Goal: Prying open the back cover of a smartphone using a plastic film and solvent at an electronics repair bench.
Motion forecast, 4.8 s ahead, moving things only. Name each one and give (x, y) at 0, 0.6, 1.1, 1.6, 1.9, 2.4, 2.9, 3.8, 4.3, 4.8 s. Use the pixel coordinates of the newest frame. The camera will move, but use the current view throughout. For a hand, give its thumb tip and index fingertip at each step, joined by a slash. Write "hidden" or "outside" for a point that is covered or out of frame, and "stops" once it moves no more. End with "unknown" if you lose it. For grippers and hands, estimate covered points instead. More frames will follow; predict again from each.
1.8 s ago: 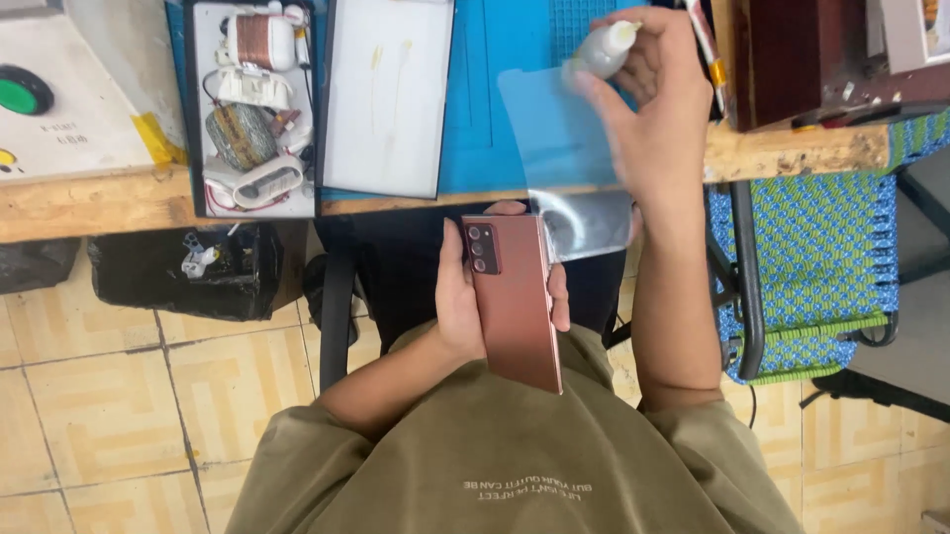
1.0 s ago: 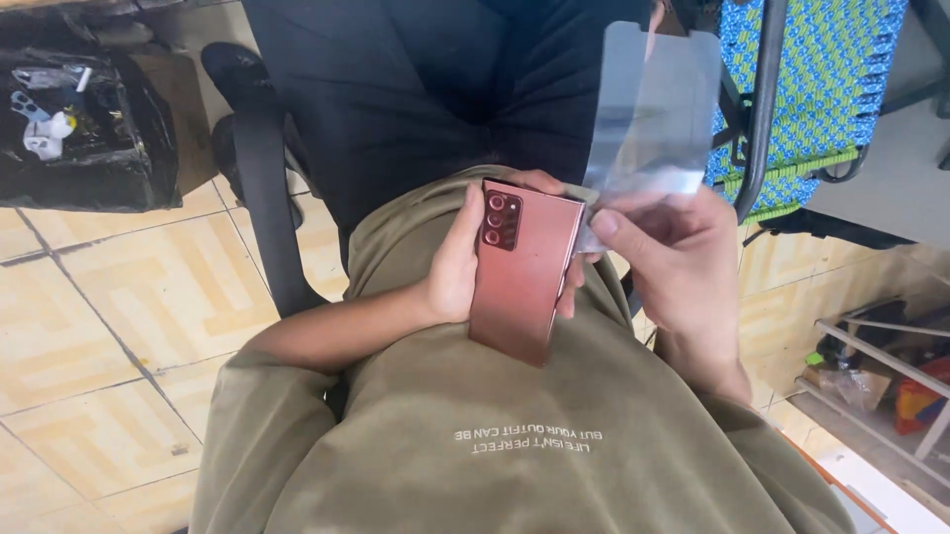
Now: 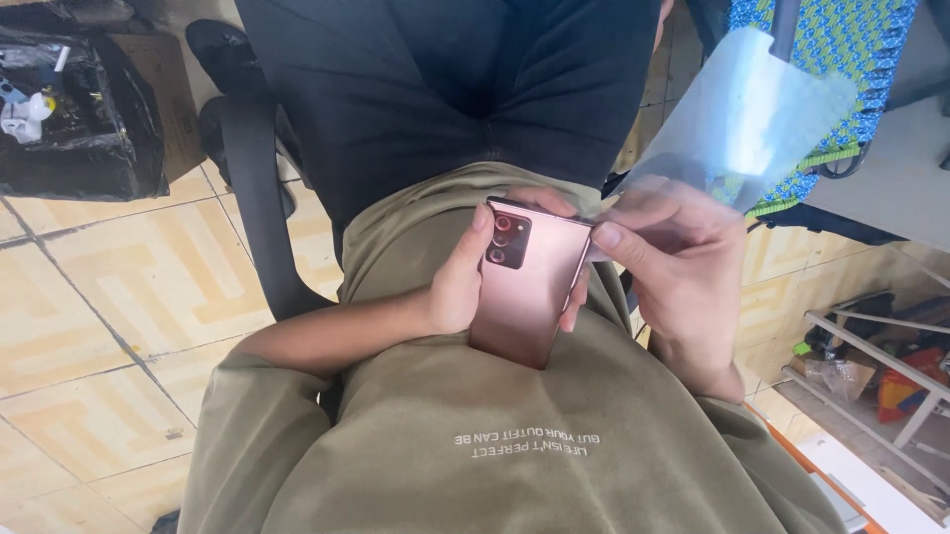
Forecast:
bronze smartphone: (527, 283) (527, 284) (526, 284) (526, 284) (527, 287) (529, 289) (528, 289) (543, 291) (548, 292) (553, 294)
clear plastic film: (727, 141) (712, 156) (729, 167) (689, 183) (662, 155) (653, 156) (640, 154) (644, 150) (610, 141) (574, 111)
left hand: (482, 210)/(567, 217) (486, 210)/(567, 217) (480, 214)/(561, 216) (486, 213)/(571, 197) (491, 211)/(574, 197) (493, 214)/(587, 182) (489, 213)/(583, 166) (507, 219)/(595, 182) (521, 221)/(599, 177) (517, 211)/(608, 277)
right hand: (594, 227)/(610, 235) (603, 228)/(609, 229) (593, 222)/(601, 224) (585, 227)/(592, 228) (597, 203)/(607, 221) (580, 220)/(595, 225) (574, 216)/(591, 224) (597, 213)/(608, 229) (580, 213)/(577, 221) (564, 206)/(562, 207)

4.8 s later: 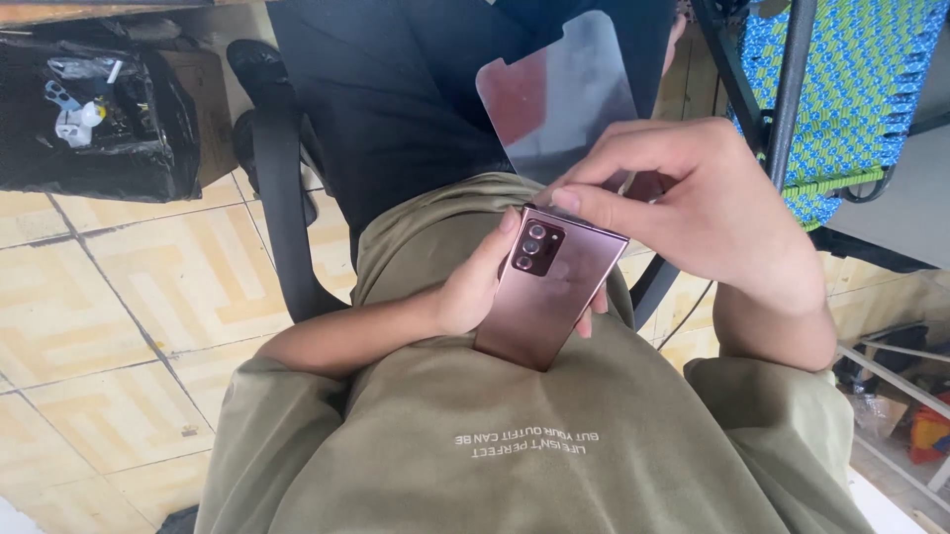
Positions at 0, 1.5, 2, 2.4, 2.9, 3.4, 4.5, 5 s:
bronze smartphone: (548, 289) (551, 295) (535, 282) (540, 244) (528, 264) (525, 255) (529, 264) (526, 265)
clear plastic film: (567, 111) (490, 162) (545, 124) (528, 43) (537, 58) (534, 54) (541, 57) (544, 62)
small solvent bottle with yellow label: hidden hidden hidden hidden (741, 225) (705, 209) (734, 215) (894, 59)
left hand: (515, 207)/(603, 276) (520, 213)/(609, 286) (506, 199)/(602, 161) (481, 148)/(604, 84) (492, 187)/(597, 142) (495, 178)/(596, 141) (500, 186)/(599, 152) (508, 180)/(612, 187)
right hand: (557, 201)/(556, 203) (523, 202)/(542, 210) outside unknown

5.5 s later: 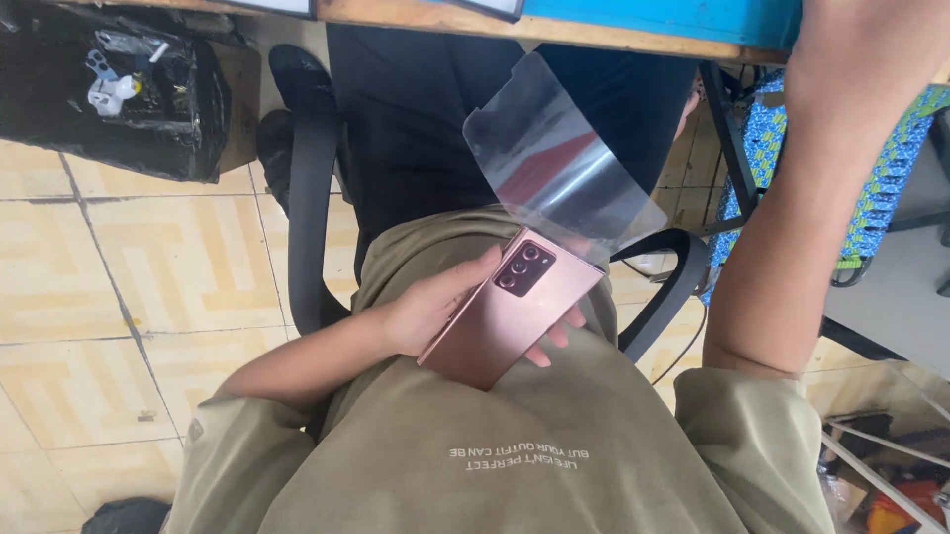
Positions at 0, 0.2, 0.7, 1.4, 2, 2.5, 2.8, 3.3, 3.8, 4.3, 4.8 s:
bronze smartphone: (509, 309) (513, 309) (522, 301) (526, 308) (526, 313) (538, 318) stops
clear plastic film: (560, 160) (568, 156) (584, 141) (586, 139) (585, 145) (574, 166) (573, 157) (602, 148) (609, 151) (581, 152) (557, 175)
left hand: (493, 250)/(581, 273) (504, 255)/(593, 267) (521, 249)/(590, 221) (533, 260)/(601, 270) (533, 265)/(604, 263) (550, 266)/(613, 275) (548, 263)/(613, 274) (548, 263)/(616, 261) (546, 263)/(613, 277) (544, 264)/(604, 312) (549, 264)/(610, 308)
right hand: outside (846, 134)/(782, 99) (604, 252)/(609, 234) (589, 239)/(591, 228) (582, 238)/(588, 231) (591, 238)/(602, 244) (589, 233)/(600, 242) (592, 242)/(603, 241) (590, 246)/(603, 239) (581, 237)/(594, 241) (576, 244)/(589, 249)

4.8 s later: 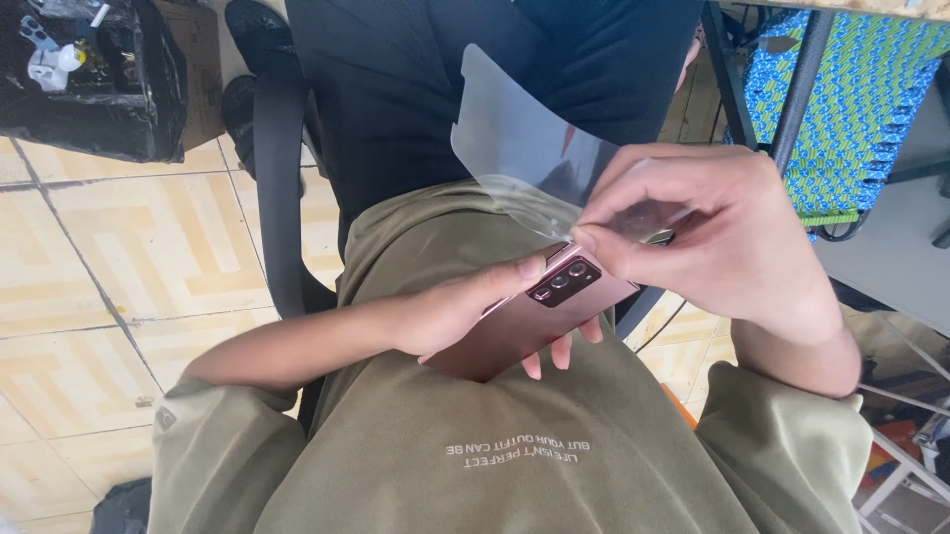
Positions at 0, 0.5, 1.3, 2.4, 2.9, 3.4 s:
bronze smartphone: (527, 316) (523, 313) (525, 313) (619, 246) outside outside
clear plastic film: (549, 156) (549, 133) (597, 112) outside outside outside
left hand: (542, 259)/(608, 298) (537, 257)/(598, 307) (540, 260)/(613, 262) (593, 311)/(610, 265) outside outside
right hand: (572, 235)/(586, 240) (571, 225)/(580, 225) (582, 238)/(589, 228) outside unknown

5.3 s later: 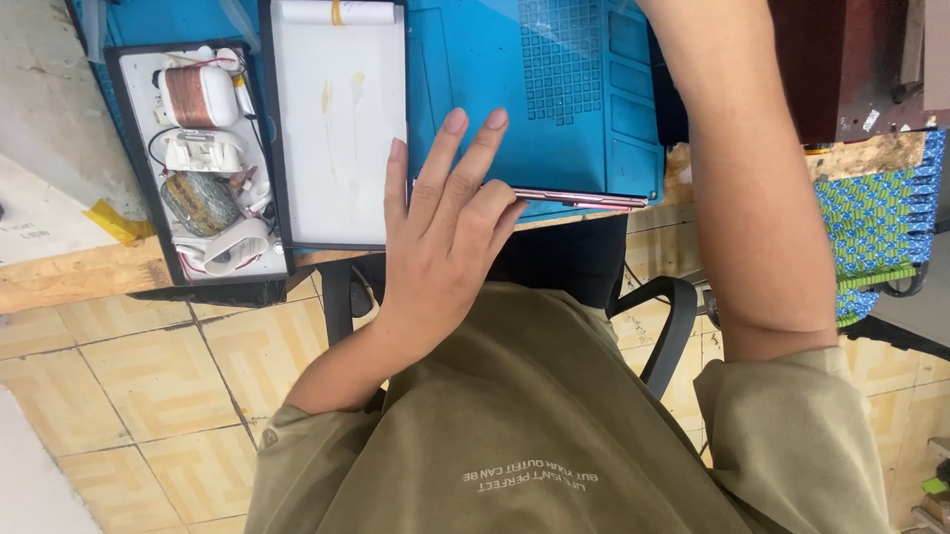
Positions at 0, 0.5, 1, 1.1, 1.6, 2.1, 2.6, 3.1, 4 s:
bronze smartphone: (528, 200) (526, 203) (527, 188) (529, 182) (524, 160) (519, 152) (517, 153) (516, 153) (509, 166)
clear plastic film: (546, 15) (580, 28) (606, 38) (611, 40) (625, 39) (562, 35) (563, 41) (548, 41) (535, 54)
left hand: (530, 189)/(505, 201) (540, 202)/(504, 203) (561, 201)/(507, 173) (560, 195)/(506, 168) (546, 167)/(504, 131) (557, 169)/(505, 124) (551, 173)/(510, 126) (546, 172)/(509, 130) (524, 174)/(492, 132)

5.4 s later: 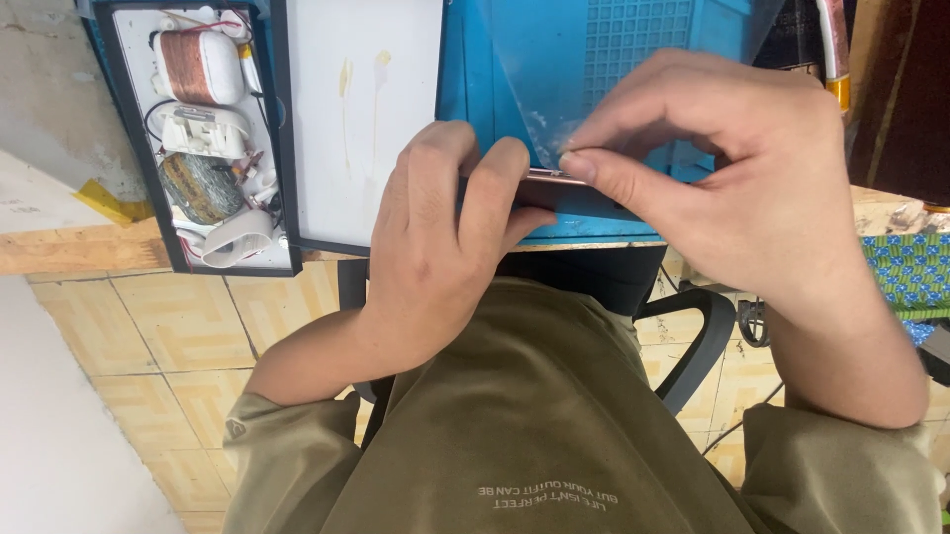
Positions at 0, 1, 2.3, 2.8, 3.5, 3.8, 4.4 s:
bronze smartphone: (534, 193) (529, 191) (537, 190) (560, 187) stops
clear plastic film: (601, 67) (565, 72) (555, 49) (564, 46) (609, 61) (599, 68) (623, 77)
left hand: (557, 209)/(509, 148) (566, 195)/(495, 145) (557, 190)/(485, 152) (545, 208)/(489, 151) (546, 205)/(488, 153) (544, 211)/(487, 152) (550, 215)/(486, 151)
right hand: (559, 151)/(577, 151) (546, 158)/(563, 151) (553, 161)/(560, 157) (596, 159)/(597, 154) (635, 160)/(644, 162) (643, 170)/(657, 168) (661, 155)/(654, 161)

